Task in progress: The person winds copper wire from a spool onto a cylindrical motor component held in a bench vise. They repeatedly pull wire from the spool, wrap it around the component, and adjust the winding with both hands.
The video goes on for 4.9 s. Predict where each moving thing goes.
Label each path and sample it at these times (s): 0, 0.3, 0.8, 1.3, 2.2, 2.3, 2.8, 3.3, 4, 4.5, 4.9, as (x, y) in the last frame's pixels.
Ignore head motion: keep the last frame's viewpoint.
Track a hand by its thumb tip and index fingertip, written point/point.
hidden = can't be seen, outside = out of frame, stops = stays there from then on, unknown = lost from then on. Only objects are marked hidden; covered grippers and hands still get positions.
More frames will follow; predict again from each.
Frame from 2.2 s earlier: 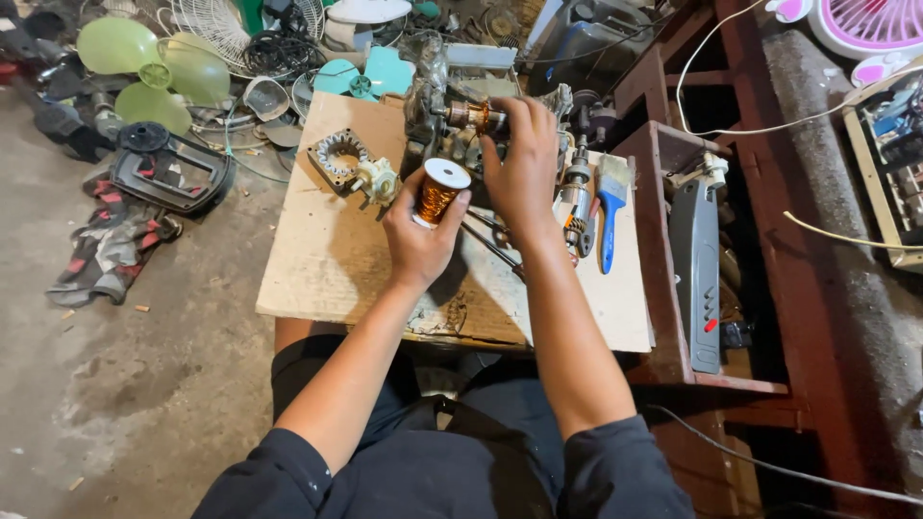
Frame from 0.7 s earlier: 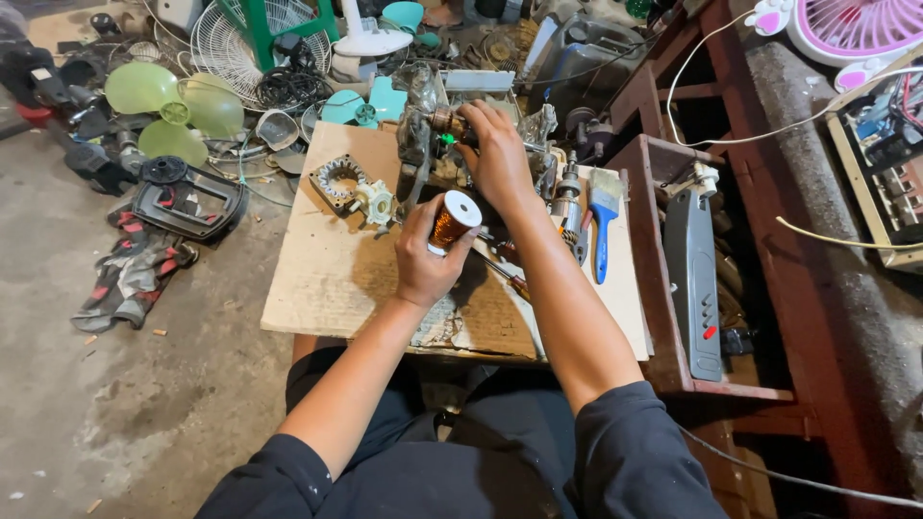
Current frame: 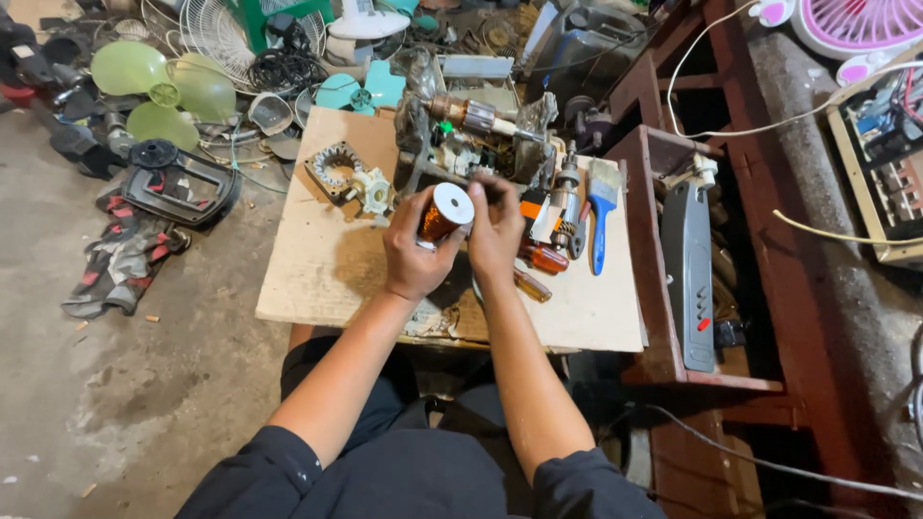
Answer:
white spool of copper wire: (444, 215) (449, 247) (454, 253) (422, 214) (444, 225) (455, 230) (467, 231) (463, 240) (436, 200) (439, 197) (448, 227)
left hand: (464, 222)/(437, 188) (472, 263)/(460, 222) (461, 266)/(454, 236) (440, 225)/(412, 198) (454, 239)/(425, 218) (452, 245)/(443, 222) (439, 233)/(453, 233) (438, 248)/(452, 239) (452, 217)/(415, 199) (454, 210)/(436, 171) (448, 246)/(456, 207)
right hand: (479, 187)/(481, 178) (459, 225)/(452, 220) (472, 217)/(469, 206) (448, 233)/(444, 209) (483, 155)/(475, 152) (485, 150)/(476, 146) (486, 134)/(483, 148) (461, 143)/(464, 152) (465, 202)/(464, 194) (468, 169)/(460, 170) (474, 175)/(462, 169)

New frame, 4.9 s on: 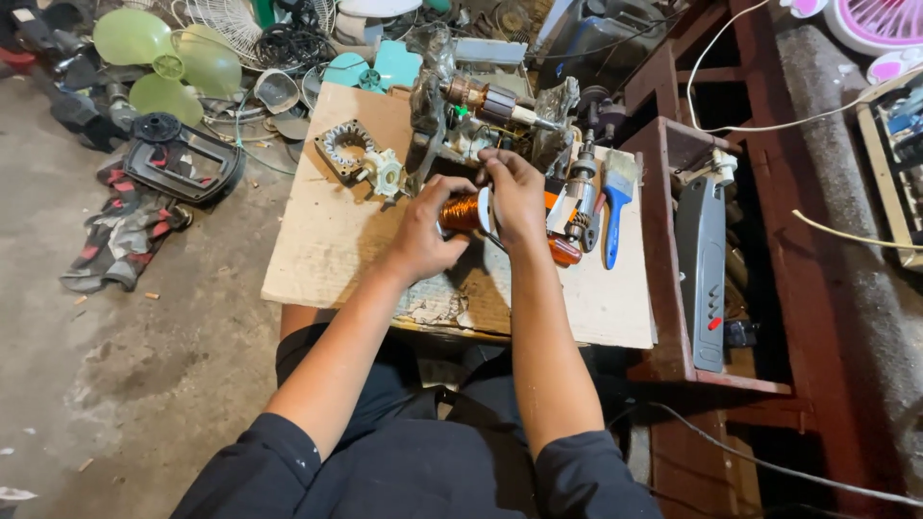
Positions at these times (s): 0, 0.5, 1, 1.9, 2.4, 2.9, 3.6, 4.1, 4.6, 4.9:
white spool of copper wire: (463, 213) (473, 219) (473, 218) (441, 179) (462, 196) (473, 210) (460, 206) (445, 197) (438, 189) (439, 179)
left hand: (462, 233)/(473, 192) (469, 243)/(484, 199) (468, 244)/(481, 199) (458, 198)/(433, 162) (472, 223)/(463, 180) (479, 233)/(475, 193) (465, 226)/(456, 198) (462, 216)/(437, 192) (460, 191)/(440, 188) (460, 186)/(433, 183)
right hand: (492, 160)/(480, 153) (504, 151)/(498, 140) (503, 132)/(499, 126) (493, 187)/(479, 174) (499, 154)/(494, 147) (481, 152)/(479, 139) (487, 174)/(482, 156) (461, 160)/(463, 150) (474, 168)/(467, 142) (470, 165)/(465, 147)

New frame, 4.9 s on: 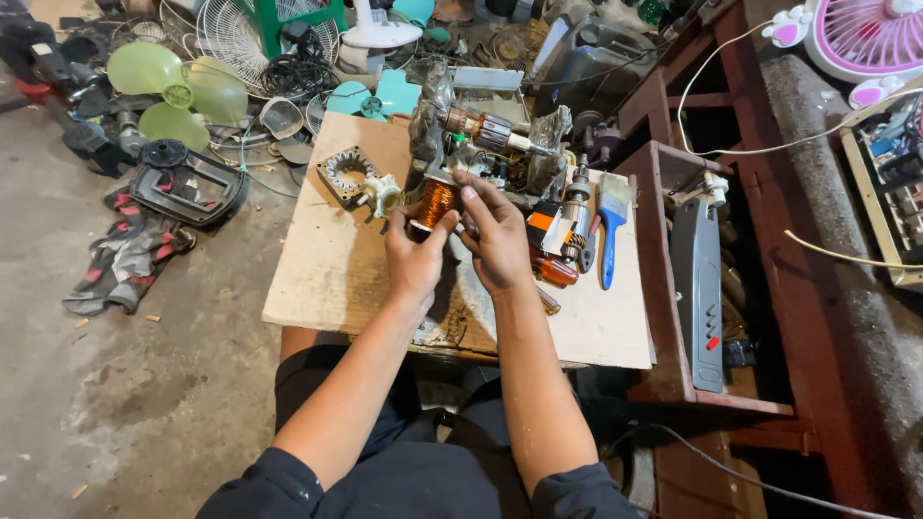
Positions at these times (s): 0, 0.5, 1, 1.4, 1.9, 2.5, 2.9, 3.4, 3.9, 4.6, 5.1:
white spool of copper wire: (436, 205) (436, 190) (436, 198) (419, 198) (418, 206) (463, 244) (464, 240) (463, 232) (470, 243) (432, 210) (459, 275)
left hand: (456, 212)/(430, 208) (458, 205)/(429, 181) (452, 194)/(448, 176) (446, 196)/(417, 179) (450, 208)/(423, 187) (484, 262)/(476, 226) (485, 256)/(477, 218) (485, 248)/(474, 212) (489, 263)/(481, 223) (462, 209)/(441, 195) (457, 289)/(464, 258)
right hand: (466, 191)/(460, 174) (470, 170)/(459, 185) (467, 185)/(464, 201) (454, 171)/(453, 160) (500, 167)/(494, 157) (512, 150)/(503, 147) (513, 146)/(506, 145) (515, 137)/(512, 141) (470, 154)/(465, 153) (513, 210)/(508, 203) (497, 194)/(490, 185)

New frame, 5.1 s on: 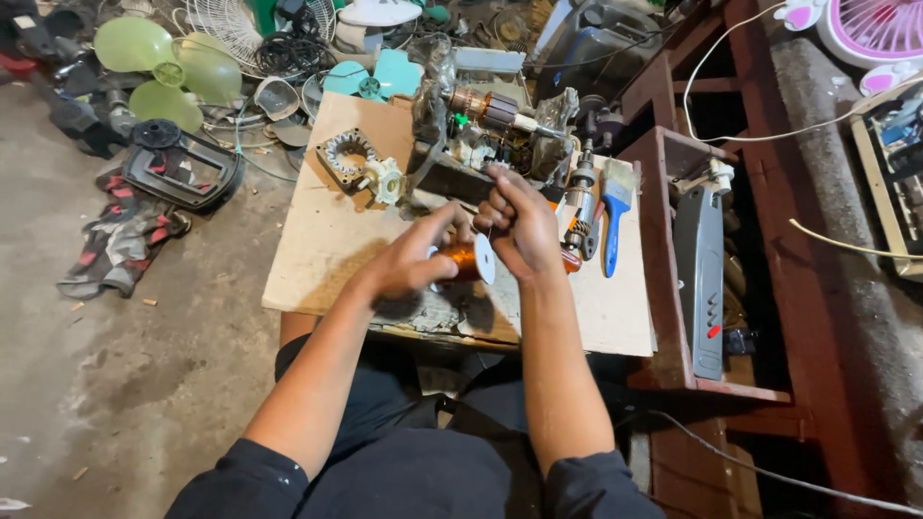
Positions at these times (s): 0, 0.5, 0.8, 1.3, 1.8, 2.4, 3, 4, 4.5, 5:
white spool of copper wire: (461, 261) (484, 258) (430, 184) (424, 196) (437, 236) (449, 215) (434, 224) (446, 238) (441, 199) (449, 210)
left hand: (460, 275)/(467, 243) (489, 278)/(482, 251) (445, 185)/(425, 179) (441, 201)/(417, 181) (458, 262)/(445, 227) (469, 229)/(444, 209) (418, 196)/(438, 202) (446, 235)/(461, 220) (453, 202)/(443, 187) (424, 189)/(444, 186)
right hand: (501, 178)/(493, 168) (516, 124)/(500, 115) (497, 169)/(482, 164) (456, 179)/(448, 168) (496, 137)/(484, 120) (490, 180)/(470, 177) (482, 189)/(482, 169) (474, 184)/(471, 167) (477, 180)/(468, 171) (500, 214)/(488, 219)

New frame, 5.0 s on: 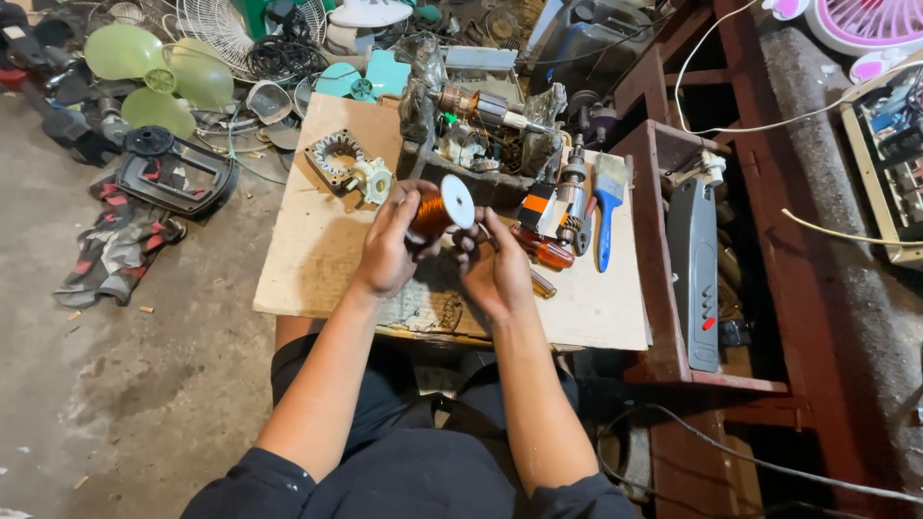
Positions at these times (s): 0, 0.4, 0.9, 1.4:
white spool of copper wire: (438, 211) (449, 223) (422, 175) (433, 171)
left hand: (412, 190)/(433, 187) (439, 204)/(435, 207) (408, 173)/(395, 178) (539, 444)/(553, 496)
right hand: (490, 213)/(478, 219) (467, 181)/(464, 191) (448, 180)/(468, 200) (458, 169)/(457, 175)

